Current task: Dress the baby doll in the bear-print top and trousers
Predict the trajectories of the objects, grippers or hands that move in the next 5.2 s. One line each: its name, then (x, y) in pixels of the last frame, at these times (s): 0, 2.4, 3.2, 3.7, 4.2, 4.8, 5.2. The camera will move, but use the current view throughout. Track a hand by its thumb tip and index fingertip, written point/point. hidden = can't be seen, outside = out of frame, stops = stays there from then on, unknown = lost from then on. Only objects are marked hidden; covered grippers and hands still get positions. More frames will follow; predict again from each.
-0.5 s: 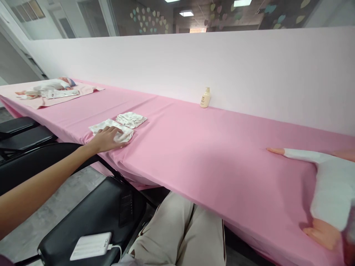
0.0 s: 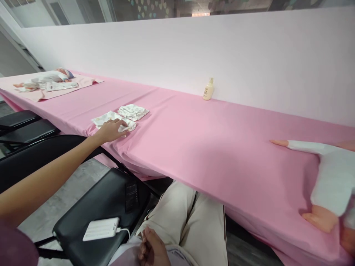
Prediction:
white bear-print baby top: (119, 123) (214, 182) (202, 161) (206, 156) (205, 156) (202, 154) (197, 141)
left hand: (129, 131)/(125, 126) (196, 126)/(195, 137) (179, 149)/(189, 145) (189, 128)/(189, 130) (202, 125)/(200, 124) (186, 144)/(180, 141) (194, 124)/(197, 120)
right hand: (148, 227)/(145, 237) (246, 212)/(228, 176) (224, 178)/(214, 168) (243, 147)/(242, 151) (247, 154)/(247, 154) (213, 141)/(224, 142) (219, 148)/(230, 155)

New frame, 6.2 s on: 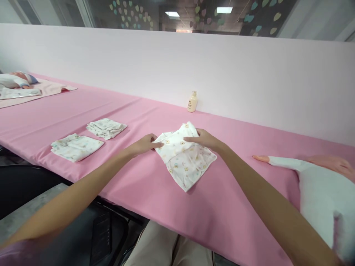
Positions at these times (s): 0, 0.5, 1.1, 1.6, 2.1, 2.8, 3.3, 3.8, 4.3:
white bear-print baby top: (185, 155) (209, 200) (202, 163) (202, 164) (202, 163) (202, 161) (201, 161) (202, 158) (196, 161)
left hand: (166, 145)/(158, 143) (182, 139)/(179, 137) (196, 138)/(195, 132) (198, 143)/(198, 135) (194, 138)/(191, 135) (193, 134)/(193, 131) (190, 139)/(188, 133) (195, 128)/(194, 133) (162, 133)/(158, 131)
right hand: (184, 140)/(186, 137) (239, 165)/(234, 157) (218, 144)/(219, 140) (218, 146)/(217, 142) (215, 141)/(215, 139) (220, 138)/(223, 139) (208, 144)/(215, 149) (199, 126)/(204, 131) (185, 144)/(187, 141)

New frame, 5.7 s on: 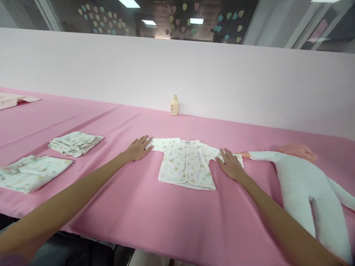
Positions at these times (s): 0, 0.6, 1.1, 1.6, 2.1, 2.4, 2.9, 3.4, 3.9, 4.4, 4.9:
white bear-print baby top: (187, 163) (187, 165) (179, 147) (179, 147) (179, 142) (179, 142) (178, 145) (179, 145) (179, 145) (179, 146) (179, 148)
left hand: (152, 146)/(152, 137) (145, 140)/(139, 140) (141, 124)/(140, 123) (156, 133)/(154, 128) (177, 158)/(173, 153) (175, 156)/(171, 155) (163, 142)/(162, 145) (137, 145)/(134, 146) (160, 151)/(158, 141) (160, 152)/(158, 141) (172, 133)/(171, 127)
right hand: (217, 157)/(220, 149) (223, 153)/(233, 156) (215, 136)/(220, 135) (203, 143)/(207, 136) (178, 157)/(185, 157) (178, 157)/(184, 157) (191, 149)/(192, 151) (222, 160)/(224, 164) (196, 159)/(196, 149) (198, 160)/(198, 150) (189, 137)/(193, 130)

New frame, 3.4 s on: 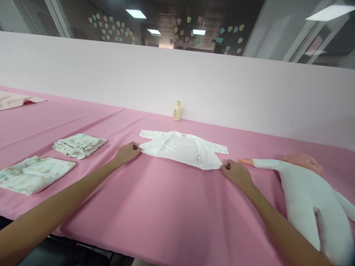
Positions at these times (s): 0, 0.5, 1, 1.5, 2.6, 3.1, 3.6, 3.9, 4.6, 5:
white bear-print baby top: (182, 150) (181, 150) (182, 151) (182, 153) (182, 152) (182, 152) (182, 152) (182, 152) (182, 152) (168, 151)
baby doll with white cloth body: (308, 189) (308, 189) (308, 189) (308, 189) (290, 181) (280, 176) (217, 148) (194, 144) (197, 148) (197, 148)
left hand: (140, 148)/(137, 149) (164, 156)/(161, 146) (163, 156)/(161, 145) (175, 137)/(174, 132) (259, 172)/(252, 162) (256, 162)/(254, 161) (188, 134)/(187, 130) (166, 132)/(166, 130) (169, 132)/(166, 124) (168, 132)/(165, 126)
right hand: (225, 167)/(227, 170) (199, 165)/(199, 155) (201, 166)/(201, 156) (192, 142)/(195, 136) unknown

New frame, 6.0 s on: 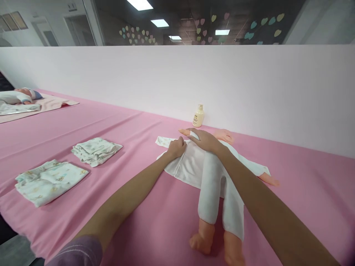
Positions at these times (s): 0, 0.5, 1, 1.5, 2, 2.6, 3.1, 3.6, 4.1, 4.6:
white bear-print baby top: (189, 164) (192, 164) (190, 164) (189, 162) (187, 162) (187, 162) (240, 184) (226, 182) (231, 166) (218, 172)
baby doll with white cloth body: (222, 159) (223, 164) (222, 166) (226, 159) (223, 162) (223, 160) (211, 156) (199, 154) stops
left hand: (185, 141)/(184, 144) (183, 139)/(181, 142) (181, 136)/(180, 139) (181, 136)/(179, 138) (184, 137)/(182, 138) (187, 140)/(187, 141) (189, 137)/(188, 138) (191, 137)/(190, 137) (180, 151)/(180, 146) (168, 172)/(167, 171)
right hand: (189, 136)/(187, 131) (189, 144)/(193, 142) (188, 147)/(192, 144) (188, 144)/(191, 141) (201, 139)/(200, 139) (240, 164)/(238, 151) (232, 158)/(229, 150) (216, 156)/(216, 148) (220, 188)/(216, 180) (214, 195)/(210, 193)

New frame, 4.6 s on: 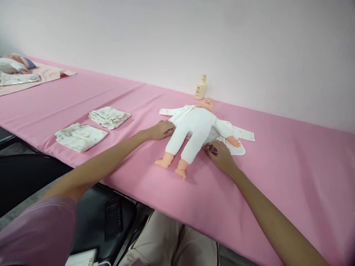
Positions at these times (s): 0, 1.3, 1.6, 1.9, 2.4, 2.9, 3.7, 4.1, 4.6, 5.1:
white bear-print baby top: (214, 137) (215, 141) (220, 142) (222, 144) (221, 141) (216, 142) (220, 141) stops
left hand: (173, 133)/(172, 132) (190, 114)/(189, 114) (215, 125)/(218, 116) (222, 132)/(228, 125) (223, 118)/(232, 113) (222, 120)/(232, 114) (227, 127)/(223, 122) (224, 126)/(223, 124) (225, 126)/(223, 123) (224, 123)/(224, 120)
right hand: (208, 148)/(205, 148) (224, 140)/(226, 137) (232, 133)/(238, 126) (233, 125)/(231, 127) (232, 125)/(231, 129) (225, 127)/(226, 129) (233, 127)/(233, 129) (231, 126)/(234, 128) stops

